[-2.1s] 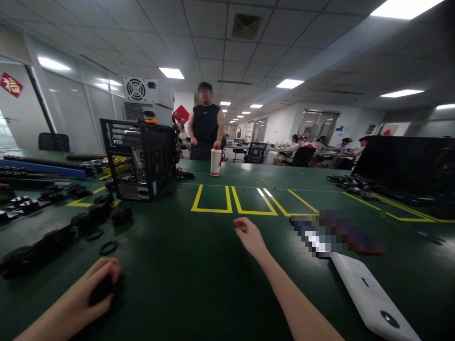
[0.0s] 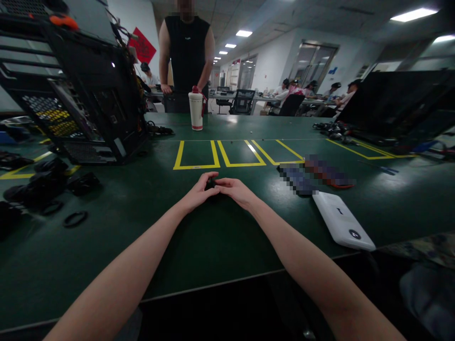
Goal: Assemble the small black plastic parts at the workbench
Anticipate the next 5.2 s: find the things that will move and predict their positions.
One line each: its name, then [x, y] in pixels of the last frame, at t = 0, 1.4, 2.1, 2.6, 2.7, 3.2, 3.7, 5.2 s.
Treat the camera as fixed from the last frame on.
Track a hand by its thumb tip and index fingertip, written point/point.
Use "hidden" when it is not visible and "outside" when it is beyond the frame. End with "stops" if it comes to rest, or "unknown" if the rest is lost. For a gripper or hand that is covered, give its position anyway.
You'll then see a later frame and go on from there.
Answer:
left hand: [217, 189]/[219, 173] [215, 187]/[214, 171] [209, 189]/[206, 177] [213, 195]/[213, 178] stops
right hand: [217, 188]/[213, 181] [213, 200]/[210, 176] [213, 200]/[211, 178] [217, 200]/[216, 184] [217, 199]/[215, 184] [217, 192]/[216, 184] [218, 197]/[215, 183] [220, 185]/[216, 181]

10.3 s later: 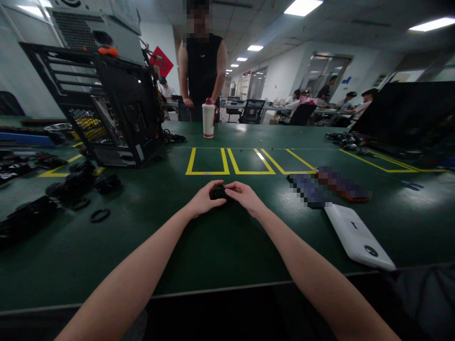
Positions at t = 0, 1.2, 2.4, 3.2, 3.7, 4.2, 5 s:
black round plastic part: [218, 192] [218, 191] [219, 192] [219, 193] [221, 194] [225, 197] [231, 203]
left hand: [225, 201]/[225, 182] [225, 201]/[224, 181] [225, 200]/[224, 181] [225, 201]/[224, 181] [225, 203]/[222, 179] [232, 206]/[229, 181] [236, 206]/[239, 200]
right hand: [227, 192]/[225, 188] [225, 192]/[223, 187] [226, 205]/[225, 188] [232, 200]/[228, 187] [235, 209]/[235, 187] [232, 205]/[232, 192] [246, 188]/[244, 180]

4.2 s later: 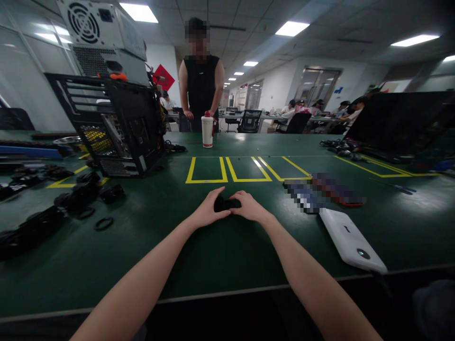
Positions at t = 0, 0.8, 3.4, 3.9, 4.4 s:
left hand: [229, 212]/[226, 188] [233, 212]/[236, 207] unknown
right hand: [229, 212]/[230, 199] [242, 195]/[240, 187] [239, 201]/[236, 194] stops

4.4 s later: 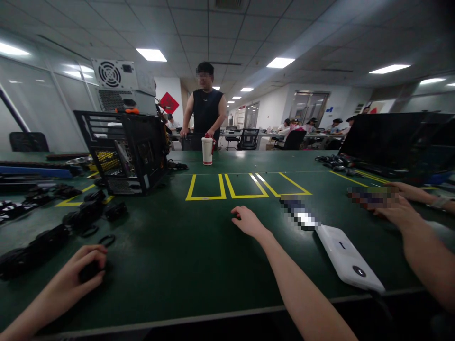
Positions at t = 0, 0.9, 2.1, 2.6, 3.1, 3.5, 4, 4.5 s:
black round plastic part: hidden [221, 218] [218, 218] [218, 219] [221, 221] [223, 218] [223, 219] [205, 235]
right hand: [234, 220]/[231, 213] [224, 218]/[221, 213] [224, 225]/[221, 210] [225, 225]/[222, 209] [231, 226]/[226, 210] [232, 223]/[225, 206] [230, 220]/[226, 211] [220, 224]/[219, 219]

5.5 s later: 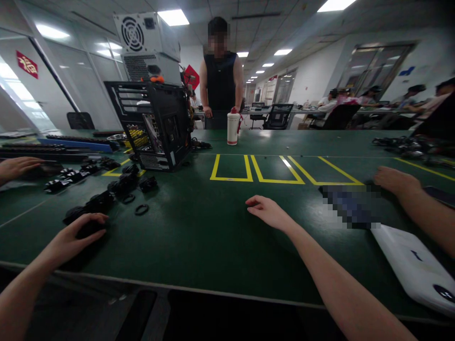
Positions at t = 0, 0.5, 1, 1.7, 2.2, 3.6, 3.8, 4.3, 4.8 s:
right hand: [250, 209]/[246, 203] [253, 210]/[248, 203] [252, 208]/[249, 203] [249, 201]/[245, 196] stops

